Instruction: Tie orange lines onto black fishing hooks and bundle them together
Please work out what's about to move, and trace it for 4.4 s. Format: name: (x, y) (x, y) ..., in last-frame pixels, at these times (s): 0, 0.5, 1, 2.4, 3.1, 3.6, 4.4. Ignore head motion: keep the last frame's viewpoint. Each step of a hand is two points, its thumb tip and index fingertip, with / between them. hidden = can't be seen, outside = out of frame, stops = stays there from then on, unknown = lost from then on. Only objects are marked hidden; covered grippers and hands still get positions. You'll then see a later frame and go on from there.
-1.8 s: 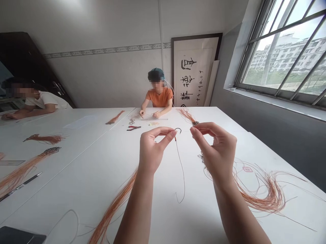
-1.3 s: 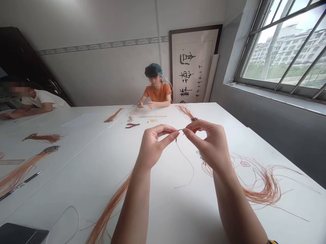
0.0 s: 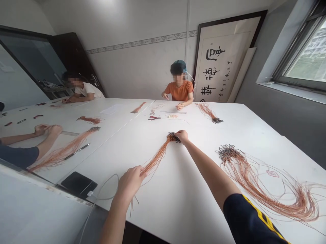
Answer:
black fishing hook with orange line: hidden hidden hidden hidden hidden (225, 149) (218, 130)
left hand: (145, 172)/(145, 174) (171, 139)/(167, 130) (212, 123)/(206, 118) (202, 130)/(198, 128) (202, 131)/(198, 128) (201, 131)/(197, 127) (197, 127)/(194, 125)
right hand: (173, 133)/(175, 133) (203, 140)/(204, 141) (225, 149)/(228, 148) (222, 143)/(223, 145) (222, 151)/(224, 152) (221, 150)/(223, 150) (218, 131)/(219, 135)

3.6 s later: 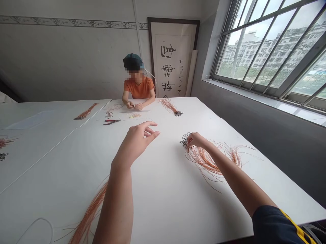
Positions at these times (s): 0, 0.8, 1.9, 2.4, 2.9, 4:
black fishing hook with orange line: (188, 142) (179, 127) (146, 125) (150, 122) stops
left hand: (161, 131)/(158, 128) (156, 128)/(154, 127) (148, 118)/(148, 124) (152, 121)/(155, 126) (154, 124)/(150, 127) (153, 120)/(151, 126)
right hand: (185, 144)/(187, 142) (179, 127)/(180, 131) (148, 128)/(147, 135) (150, 126)/(152, 134) (149, 126)/(153, 135) (154, 128)/(154, 135)

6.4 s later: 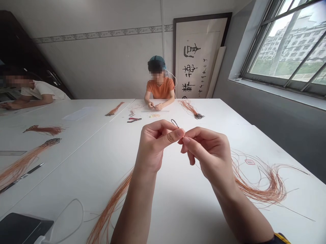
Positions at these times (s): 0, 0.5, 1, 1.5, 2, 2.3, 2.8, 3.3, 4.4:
black fishing hook with orange line: (180, 131) (182, 132) (184, 135) (184, 136) (185, 136) (185, 137) stops
left hand: (189, 132)/(178, 139) (188, 130)/(181, 139) (187, 132)/(183, 139) (187, 132)/(183, 138) (183, 131)/(182, 137) (183, 132)/(184, 137) (189, 132)/(186, 139) (192, 132)/(190, 141) (190, 133)/(190, 141)
right hand: (180, 139)/(181, 149) (183, 141)/(184, 149) (182, 144)/(185, 153) (184, 145)/(186, 153) (186, 143)/(188, 155) (185, 145)/(188, 157) (187, 148)/(188, 158) (187, 146)/(190, 159) (187, 146)/(192, 159)

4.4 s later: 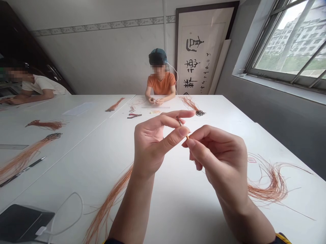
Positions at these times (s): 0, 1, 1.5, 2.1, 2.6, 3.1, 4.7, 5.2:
black fishing hook with orange line: (186, 134) (185, 134) (186, 134) (186, 134) (187, 132) (187, 133) (175, 124) (174, 122)
left hand: (189, 129)/(189, 137) (190, 130)/(190, 136) (192, 130)/(190, 137) (193, 129)/(190, 138) (192, 129)/(190, 136) (192, 129)/(191, 135) (178, 119)/(177, 127) (176, 117)/(174, 124)
right hand: (186, 142)/(191, 157) (187, 141)/(191, 157) (187, 140)/(192, 156) (187, 140)/(191, 156) (188, 139)/(192, 154) (188, 139)/(192, 154) (203, 124)/(202, 133) unknown

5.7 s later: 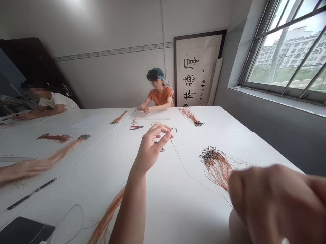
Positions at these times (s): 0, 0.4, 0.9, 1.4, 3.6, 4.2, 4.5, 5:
black fishing hook with orange line: (171, 137) (180, 144) (172, 144) (160, 141) hidden hidden hidden hidden
left hand: (172, 133)/(172, 139) (182, 141)/(181, 147) (173, 147)/(171, 156) (137, 187)/(138, 187) unknown
right hand: (229, 188)/(235, 194) (185, 138)/(186, 144) (180, 137)/(185, 144) (162, 137)/(163, 138) (158, 152)/(157, 146) (153, 148)/(152, 144) (153, 148)/(152, 146) (154, 149)/(153, 146)

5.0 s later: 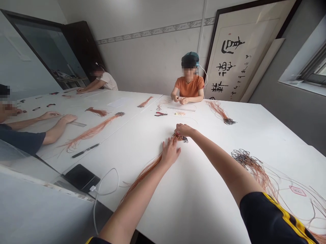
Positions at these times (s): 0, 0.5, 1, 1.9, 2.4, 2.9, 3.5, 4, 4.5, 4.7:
right hand: (176, 135)/(175, 133) (176, 135)/(176, 133) (177, 136)/(176, 134) (177, 136)/(177, 132) (180, 133)/(179, 128) (187, 147)/(185, 140) (186, 145)/(185, 140) (184, 141)/(184, 137) stops

